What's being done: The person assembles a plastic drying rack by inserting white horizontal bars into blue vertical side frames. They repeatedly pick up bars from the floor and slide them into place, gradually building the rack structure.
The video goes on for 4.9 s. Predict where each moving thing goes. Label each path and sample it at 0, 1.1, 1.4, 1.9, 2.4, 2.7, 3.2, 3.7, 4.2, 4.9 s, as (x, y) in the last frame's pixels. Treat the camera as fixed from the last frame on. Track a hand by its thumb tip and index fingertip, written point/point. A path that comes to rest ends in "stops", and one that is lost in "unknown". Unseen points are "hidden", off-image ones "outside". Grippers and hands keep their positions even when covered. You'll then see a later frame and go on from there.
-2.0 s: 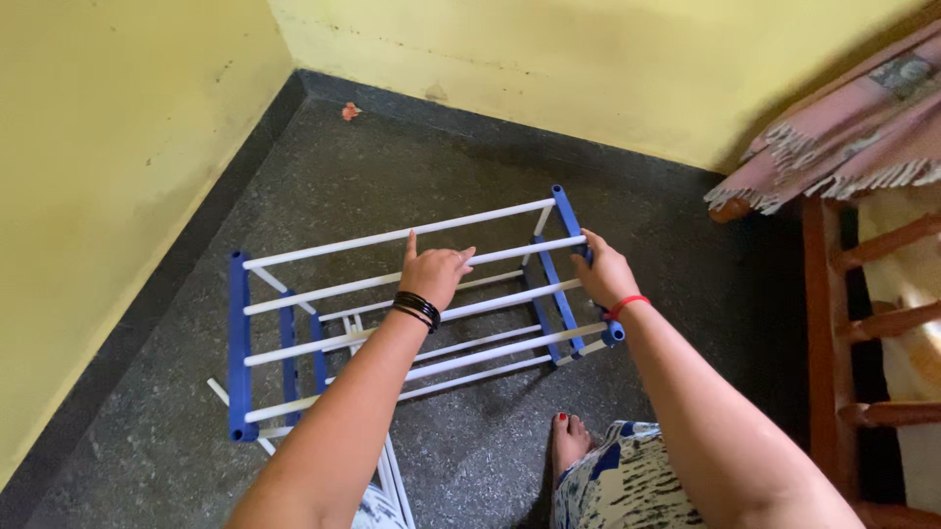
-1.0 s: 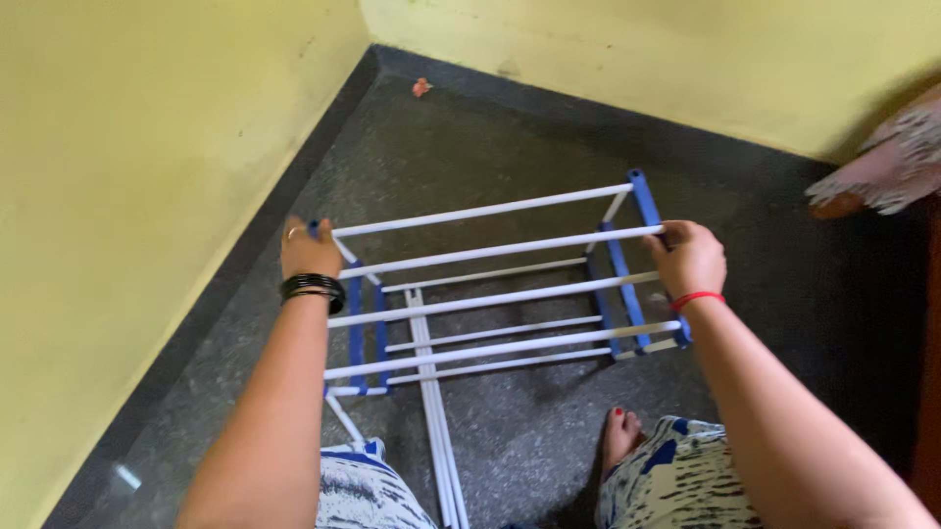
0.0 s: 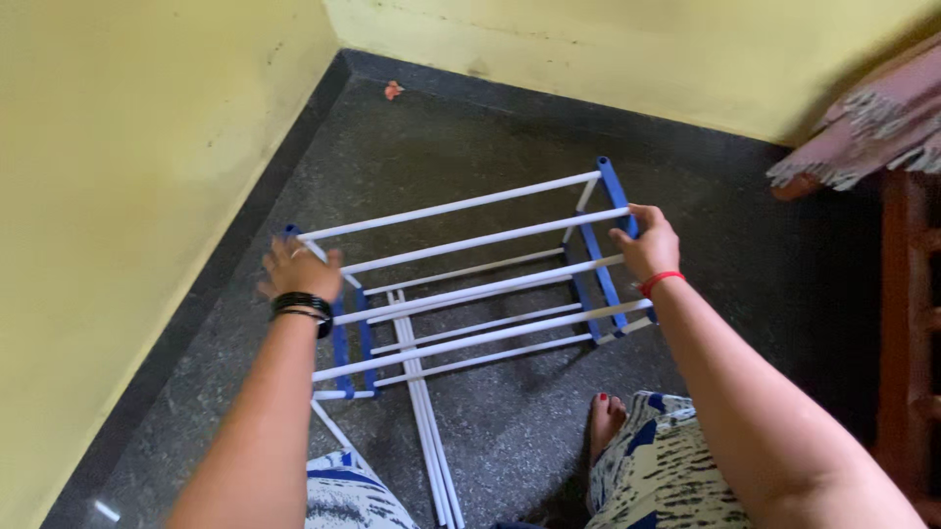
white plastic bar: (482, 241) (458, 240) (457, 242) (461, 251) (460, 253) (458, 256) (456, 258) (463, 256) stops
left hand: (335, 253)/(305, 241) (495, 231)/(517, 216) (493, 237)/(517, 220) (509, 250)/(523, 235) (509, 245)/(516, 244) (505, 248)/(516, 244) (501, 249)/(516, 245) (475, 248)/(479, 225) (284, 322)/(266, 300) (315, 350)/(288, 323)
right hand: (616, 233)/(632, 212) (614, 238)/(621, 202) (614, 236)/(623, 207) (615, 236)/(624, 207) (618, 224)/(610, 238) (625, 223)/(613, 244) (621, 221)/(613, 243) (626, 220)/(624, 232) (633, 253)/(642, 237) (653, 334)/(661, 282)

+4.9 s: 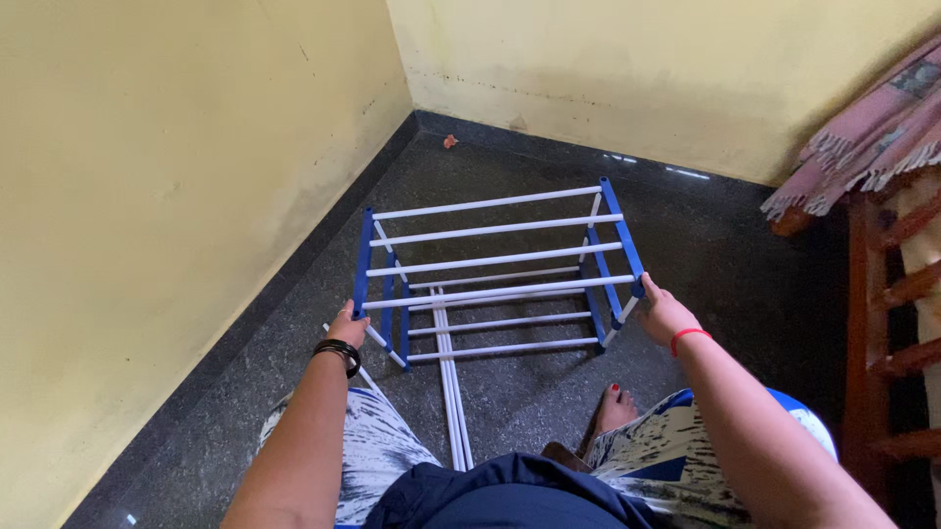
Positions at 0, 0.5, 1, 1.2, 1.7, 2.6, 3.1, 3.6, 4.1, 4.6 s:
blue and white plastic rack: (500, 267) (499, 266) (498, 268) (496, 267) (480, 272) (469, 273) (478, 276) (463, 274) (461, 275) (477, 288)
white plastic bar: (496, 231) (496, 231) (496, 231) (496, 231) (496, 231) (496, 231) (481, 234) (466, 237) (465, 238) (475, 246)
left hand: (368, 319)/(349, 299) (375, 312)/(354, 288) (363, 308)/(351, 286) (363, 303)/(343, 300) (426, 298)/(395, 282) (565, 306)/(553, 271) (573, 257)/(586, 244) (559, 251)/(578, 250) (557, 250)/(575, 247) (563, 254)/(578, 253)
right hand: (640, 313)/(646, 273) (636, 308)/(646, 282) (635, 302)/(646, 290) (624, 301)/(635, 292) (585, 337)/(591, 342) (589, 306)/(622, 278) (613, 271)/(623, 252) (622, 247)/(609, 255) (617, 239)/(602, 257) (620, 241)/(606, 264)

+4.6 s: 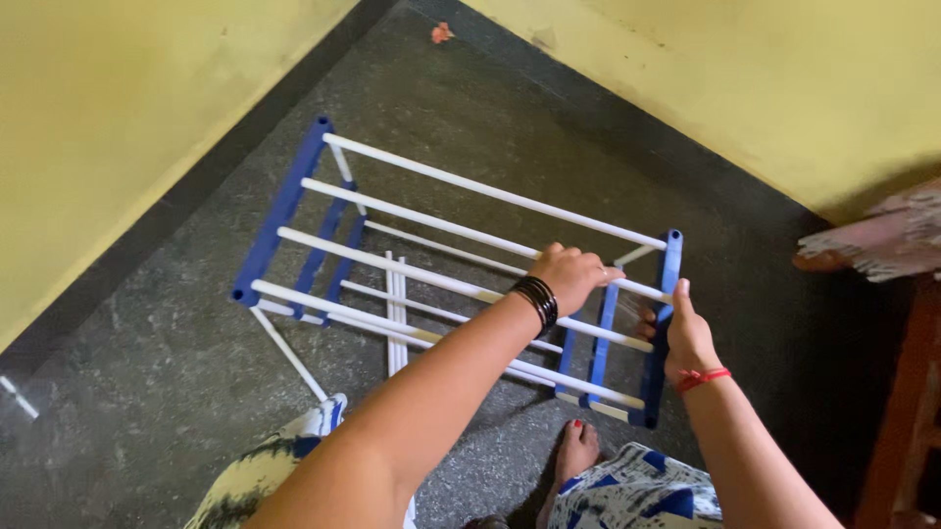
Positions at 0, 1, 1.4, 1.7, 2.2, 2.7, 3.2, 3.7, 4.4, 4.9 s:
blue and white plastic rack: (468, 282) (439, 266) (440, 264) (440, 268) (455, 265) (487, 286) (492, 284) (491, 280) (452, 259) (443, 259)
white plastic bar: (485, 240) (462, 229) (465, 226) (465, 228) (469, 227) (498, 245) (504, 245) (504, 243) (470, 221) (461, 220)
left hand: (601, 274)/(619, 276) (616, 278)/(622, 280) (620, 269)/(625, 269) (618, 270)/(624, 272) (606, 272)/(612, 256) (324, 194)/(294, 157) (314, 206)/(302, 176) (313, 190)/(302, 167) (561, 254)/(576, 255) (554, 253)/(568, 253)
right hand: (684, 280)/(653, 302) (671, 284)/(645, 293) (678, 279)/(640, 293) (674, 281)/(640, 293) (653, 272)/(671, 262) (578, 276)/(574, 258) (583, 277)/(575, 263) (577, 277)/(573, 265) (662, 272)/(636, 279) (655, 278)/(641, 283)

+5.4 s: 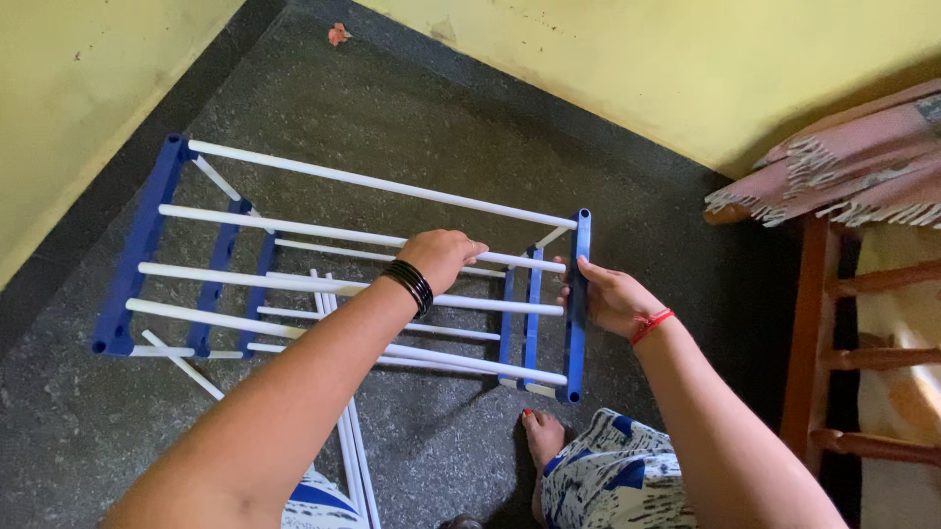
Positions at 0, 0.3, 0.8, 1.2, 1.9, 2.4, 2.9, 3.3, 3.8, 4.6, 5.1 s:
blue and white plastic rack: (365, 282) (362, 280) (358, 281) (356, 283) (357, 282) (377, 283) (400, 291) (407, 294) (408, 297) (403, 294) (358, 273)
white plastic bar: (365, 238) (365, 236) (361, 239) (362, 240) (362, 240) (375, 242) (389, 249) (397, 251) (392, 256) (386, 253) (361, 233)
left hand: (467, 252)/(482, 249) (469, 254)/(484, 249) (475, 257)/(484, 252) (475, 257)/(484, 253) (471, 256)/(484, 255) (451, 235)/(458, 202) (168, 232)/(149, 199) (173, 236)/(158, 200) (171, 234)/(159, 200) (167, 232)/(153, 200) (294, 230)/(315, 174)
right hand: (581, 257)/(557, 264) (579, 257)/(554, 264) (573, 254)/(555, 268) (571, 255)/(558, 269) (569, 255)/(557, 272) (567, 252)/(565, 259) (460, 277)/(457, 252) (459, 268)/(457, 260) (459, 269)/(460, 279) (460, 266)/(456, 272) (559, 208)/(566, 197)

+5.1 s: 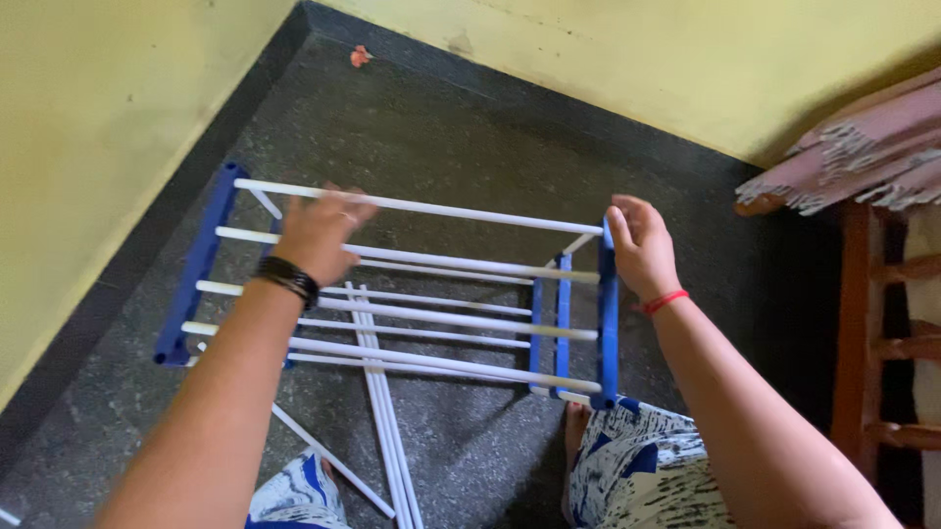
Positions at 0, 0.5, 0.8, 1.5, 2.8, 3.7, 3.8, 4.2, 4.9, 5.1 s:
blue and white plastic rack: (409, 294) (394, 290) (419, 301) (457, 307) (457, 307) (454, 302) (438, 298) (424, 297) stops
white plastic bar: (409, 256) (397, 248) (408, 260) (457, 265) (457, 264) (457, 254) (441, 250) (424, 256) stops
left hand: (348, 258)/(364, 204) (445, 261)/(452, 251) (408, 227)/(395, 192) (254, 266)/(237, 233) (252, 265)/(237, 232) (249, 265)/(230, 235) (239, 266)/(218, 235) (229, 268)/(209, 233) (236, 270)/(198, 223) (311, 255)/(293, 190)
right hand: (601, 218)/(606, 207) (602, 245)/(586, 257) (545, 260)/(556, 234) (506, 278)/(495, 261) (500, 278)/(493, 266) (505, 265)/(492, 242) (503, 266)/(488, 241) (490, 269)/(482, 252) (489, 274)/(483, 258) (545, 241)/(544, 220)

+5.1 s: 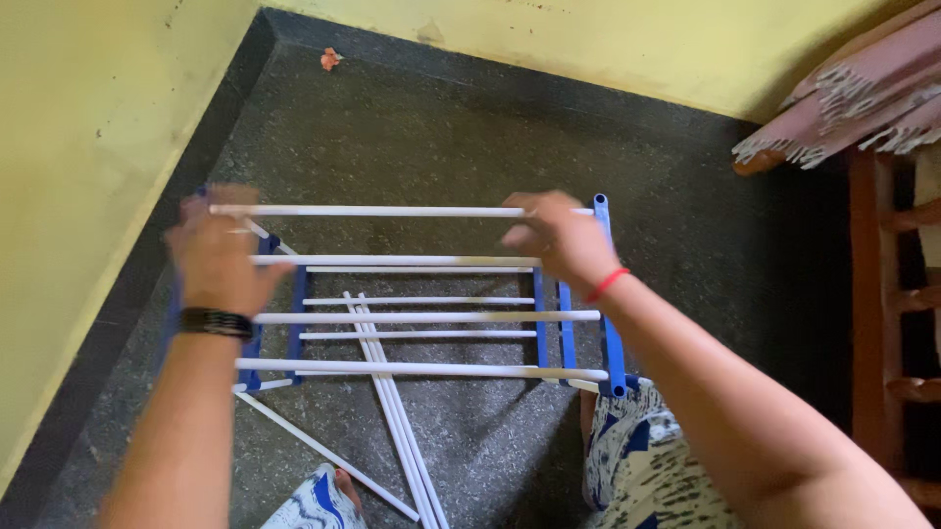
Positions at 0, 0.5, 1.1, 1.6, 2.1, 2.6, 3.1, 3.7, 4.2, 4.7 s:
blue and white plastic rack: (412, 300) (391, 298) (386, 300) (414, 296) (406, 294) (400, 291) (399, 302) (390, 301) (391, 299) (378, 317)
white plastic bar: (404, 260) (391, 261) (390, 257) (390, 257) (390, 257) (390, 257) (393, 261) (389, 253) (389, 256) (373, 268)
left hand: (287, 271)/(260, 206) (428, 268)/(435, 258) (424, 267)/(423, 227) (167, 257)/(192, 257) (167, 260)/(212, 253) (249, 269)/(223, 236) (539, 259)/(543, 249) (539, 252)/(544, 246) (538, 254)/(544, 253) (557, 260)/(555, 256)
right hand: (526, 232)/(523, 210) (604, 228)/(570, 229) (596, 219)/(564, 225) (604, 213)/(566, 219) (606, 203)/(572, 221) (592, 227)/(582, 234) (597, 235)/(584, 244) (596, 236)/(581, 248) (595, 237)/(579, 246) (576, 245)/(561, 254)

